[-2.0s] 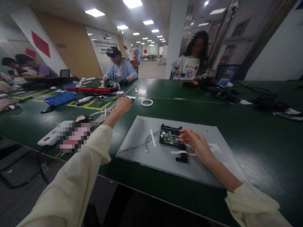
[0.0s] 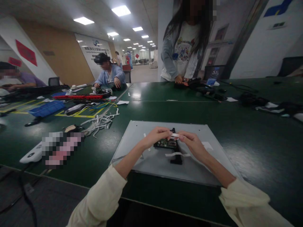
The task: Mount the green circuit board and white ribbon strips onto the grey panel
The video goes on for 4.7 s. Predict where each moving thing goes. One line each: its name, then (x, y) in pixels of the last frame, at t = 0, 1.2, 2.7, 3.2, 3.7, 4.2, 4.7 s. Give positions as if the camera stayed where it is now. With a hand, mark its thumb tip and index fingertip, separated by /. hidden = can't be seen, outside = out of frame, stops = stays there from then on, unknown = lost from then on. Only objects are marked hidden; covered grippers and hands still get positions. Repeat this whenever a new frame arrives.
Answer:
white tape roll: (174, 136) (177, 133) (183, 132) (183, 132) (183, 132) (180, 129) (177, 132)
left hand: (173, 133)/(168, 140) (167, 125)/(167, 124) (160, 123)/(157, 129) (158, 121)/(156, 127) (159, 121)/(156, 128) (149, 116)/(151, 118) (172, 137)/(169, 131)
right hand: (178, 136)/(175, 140) (179, 135)/(176, 135) (181, 131)/(180, 131) (182, 131)/(180, 132) (181, 132)/(180, 132) (177, 136)/(175, 135) (174, 140)/(172, 138)

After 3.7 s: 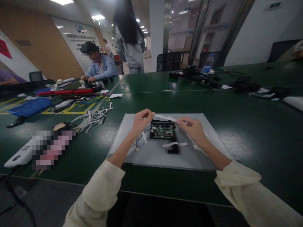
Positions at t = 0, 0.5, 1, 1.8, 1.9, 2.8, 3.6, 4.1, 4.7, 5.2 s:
white tape roll: (179, 122) (177, 119) (173, 122) (172, 122) (172, 122) (174, 115) (174, 113) (212, 101) (172, 102) (130, 108)
white tape strip: hidden hidden hidden hidden hidden hidden hidden (139, 113) (155, 128) (152, 135)
left hand: (154, 113)/(152, 120) (143, 108)/(146, 110) (169, 128)/(165, 122) (168, 130)/(167, 132) (168, 131)/(168, 133) (169, 124)/(169, 129) (171, 122)/(169, 127) (138, 109)/(137, 114) (158, 121)/(160, 122) (158, 123)/(159, 123)
right hand: (177, 122)/(176, 122) (173, 126)/(172, 126) (171, 130)/(169, 129) (172, 130)/(168, 128) (172, 130)/(168, 129) (175, 124)/(171, 122) (173, 123)/(169, 120) (220, 101)/(216, 103) (170, 106)/(168, 105) (129, 112)/(125, 107)

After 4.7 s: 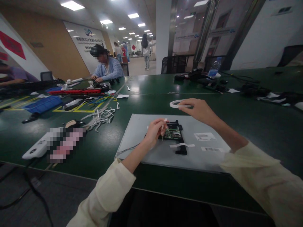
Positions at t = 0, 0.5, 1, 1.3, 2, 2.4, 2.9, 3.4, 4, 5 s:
white tape roll: (179, 104) (137, 108) stops
white tape strip: (164, 128) (161, 135) (162, 135) (166, 143) (170, 148) (170, 146) (186, 136) (182, 138) stops
left hand: (167, 122)/(169, 122) (167, 123)/(168, 124) (171, 123)/(173, 125) (180, 135)/(181, 126) (183, 143)/(186, 127) (184, 141)/(185, 132) (182, 137)/(180, 133) (182, 135)/(176, 129) (182, 138)/(176, 133) (182, 138)/(177, 133)
right hand: (179, 108)/(177, 107) (137, 112)/(134, 107) (162, 119)/(165, 124) (173, 125)/(177, 132) (179, 139)/(183, 151) (180, 137)/(186, 148) (181, 137)/(184, 142) (185, 137)/(185, 141) (190, 125)/(188, 117) (190, 133)/(185, 125)

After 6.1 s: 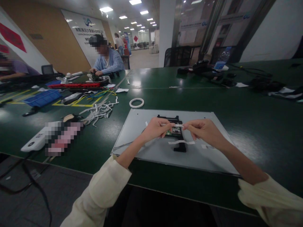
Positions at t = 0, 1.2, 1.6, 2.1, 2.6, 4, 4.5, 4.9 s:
left hand: (174, 124)/(171, 132) (164, 117)/(167, 114) (173, 119)/(175, 115) (176, 123)/(177, 119) (175, 123)/(176, 119) (172, 122)/(174, 112) (172, 123)/(174, 113) (171, 121)/(172, 110)
right hand: (184, 126)/(184, 133) (184, 122)/(179, 124) (186, 124)/(181, 127) (186, 127)/(182, 132) (182, 127)/(185, 133) unknown

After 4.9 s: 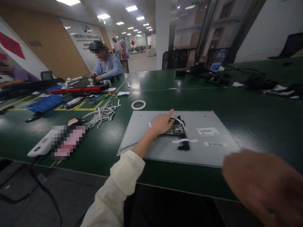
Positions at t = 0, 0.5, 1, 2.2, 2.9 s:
white tape strip: (178, 121) hidden hidden (194, 112) (194, 112)
grey panel: (175, 136) (175, 136) (175, 136) (185, 130) (193, 127)
left hand: (173, 121)/(174, 110) (170, 121)/(174, 113) (169, 119)/(172, 110) (154, 112)/(156, 109) (144, 105)/(146, 102)

